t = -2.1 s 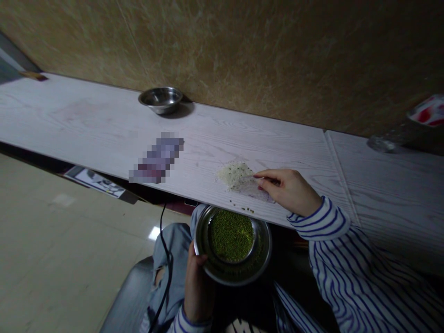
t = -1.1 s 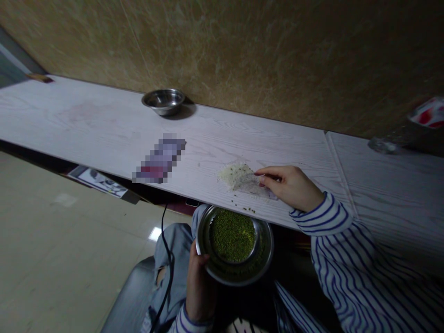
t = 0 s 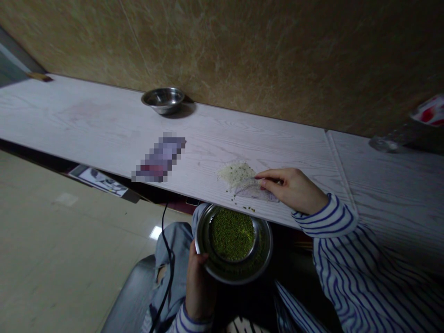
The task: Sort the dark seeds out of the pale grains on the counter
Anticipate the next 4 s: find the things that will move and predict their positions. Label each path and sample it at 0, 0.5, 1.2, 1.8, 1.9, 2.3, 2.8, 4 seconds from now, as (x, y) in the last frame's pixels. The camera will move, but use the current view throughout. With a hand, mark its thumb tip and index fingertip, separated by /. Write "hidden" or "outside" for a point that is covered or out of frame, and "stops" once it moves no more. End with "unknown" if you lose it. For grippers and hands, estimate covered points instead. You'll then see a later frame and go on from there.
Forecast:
clear plastic protractor: (255, 190) (252, 191) (250, 190) (251, 186) (250, 186) (248, 185) (243, 184) (238, 207)
right hand: (260, 181)/(248, 180) (258, 183)/(246, 182) (255, 183)/(242, 181) (256, 179)/(245, 176) (255, 179)/(244, 176) (253, 178)/(241, 175) (248, 177)/(236, 173) (243, 201)/(231, 198)

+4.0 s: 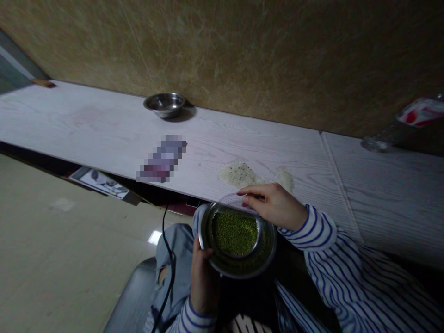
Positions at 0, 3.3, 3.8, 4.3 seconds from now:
steel bowl of green mung beans: (237, 238) (225, 231) (225, 232) hidden
clear plastic protractor: (238, 204) (275, 193) (272, 197) (268, 190)
left hand: (214, 246)/(213, 228) (207, 228)/(204, 217) (207, 227)/(203, 214) unknown
right hand: (242, 198)/(230, 196) (282, 189)/(273, 182) (277, 191)/(268, 187) (270, 185)/(262, 179)

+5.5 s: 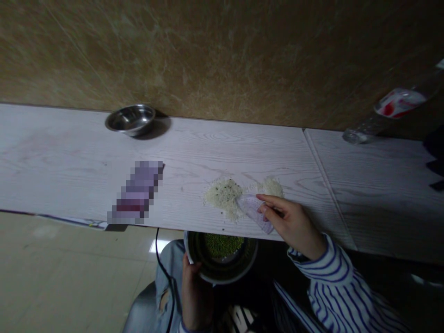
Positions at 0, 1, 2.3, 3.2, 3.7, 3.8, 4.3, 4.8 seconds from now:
clear plastic protractor: (256, 212) (269, 208) (252, 221) (251, 225) (247, 227) (246, 228) (240, 226) (239, 226)
right hand: (260, 206)/(250, 197) (274, 203)/(265, 194) (257, 215)/(247, 209) (257, 221)/(246, 215) (254, 224)/(243, 218) (255, 226)/(244, 220) (249, 224)/(238, 217) (249, 223)/(237, 217)

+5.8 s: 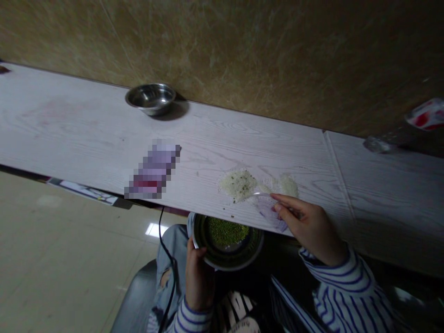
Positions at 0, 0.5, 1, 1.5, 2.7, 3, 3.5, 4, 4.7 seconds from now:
clear plastic protractor: (268, 210) (252, 211) (249, 212) (258, 211) (254, 213) (250, 214) (246, 209) (249, 213) (254, 211)
right hand: (277, 205)/(266, 196) (258, 207)/(246, 200) (258, 209)/(245, 201) (263, 206)/(252, 198) (261, 208)/(250, 199) (257, 210)/(245, 202) (254, 203)/(241, 195) (258, 207)/(245, 199) (263, 204)/(250, 196)

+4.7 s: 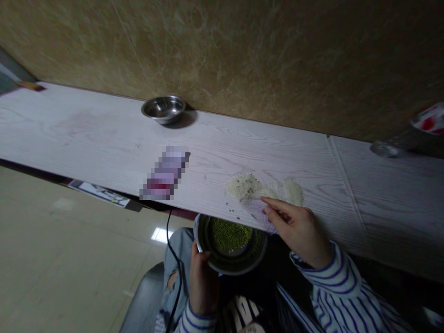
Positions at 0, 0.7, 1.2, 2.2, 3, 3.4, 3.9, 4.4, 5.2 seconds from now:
clear plastic protractor: (259, 213) (265, 215) (277, 201) (272, 218) (269, 219) (260, 218) (262, 219) (259, 221) (264, 215)
right hand: (267, 207)/(255, 199) (272, 208)/(260, 201) (283, 197)/(273, 190) (281, 211)/(269, 203) (276, 213)/(266, 205) (270, 214)/(257, 206) (273, 217)/(259, 209) (269, 219)/(257, 213) (273, 211)/(258, 204)

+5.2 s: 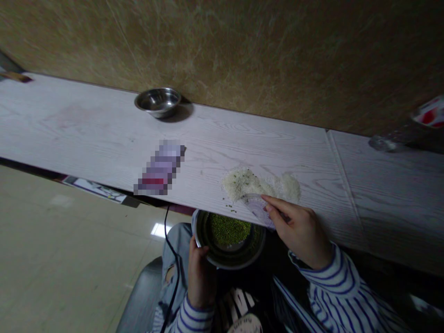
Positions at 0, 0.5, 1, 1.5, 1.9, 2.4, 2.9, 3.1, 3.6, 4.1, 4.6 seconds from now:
clear plastic protractor: (260, 210) (280, 208) (261, 208) (262, 213) (257, 213) (262, 213) (249, 211) (248, 209) (277, 205) (281, 213) (273, 214)
right hand: (270, 205)/(254, 199) (287, 202)/(273, 194) (271, 200)/(257, 194) (273, 208)/(259, 201) (268, 209)/(254, 201) (271, 209)/(258, 202) (260, 208)/(245, 200) (261, 206)/(245, 198) (283, 199)/(269, 190) (290, 208)/(275, 202) (284, 209)/(270, 202)

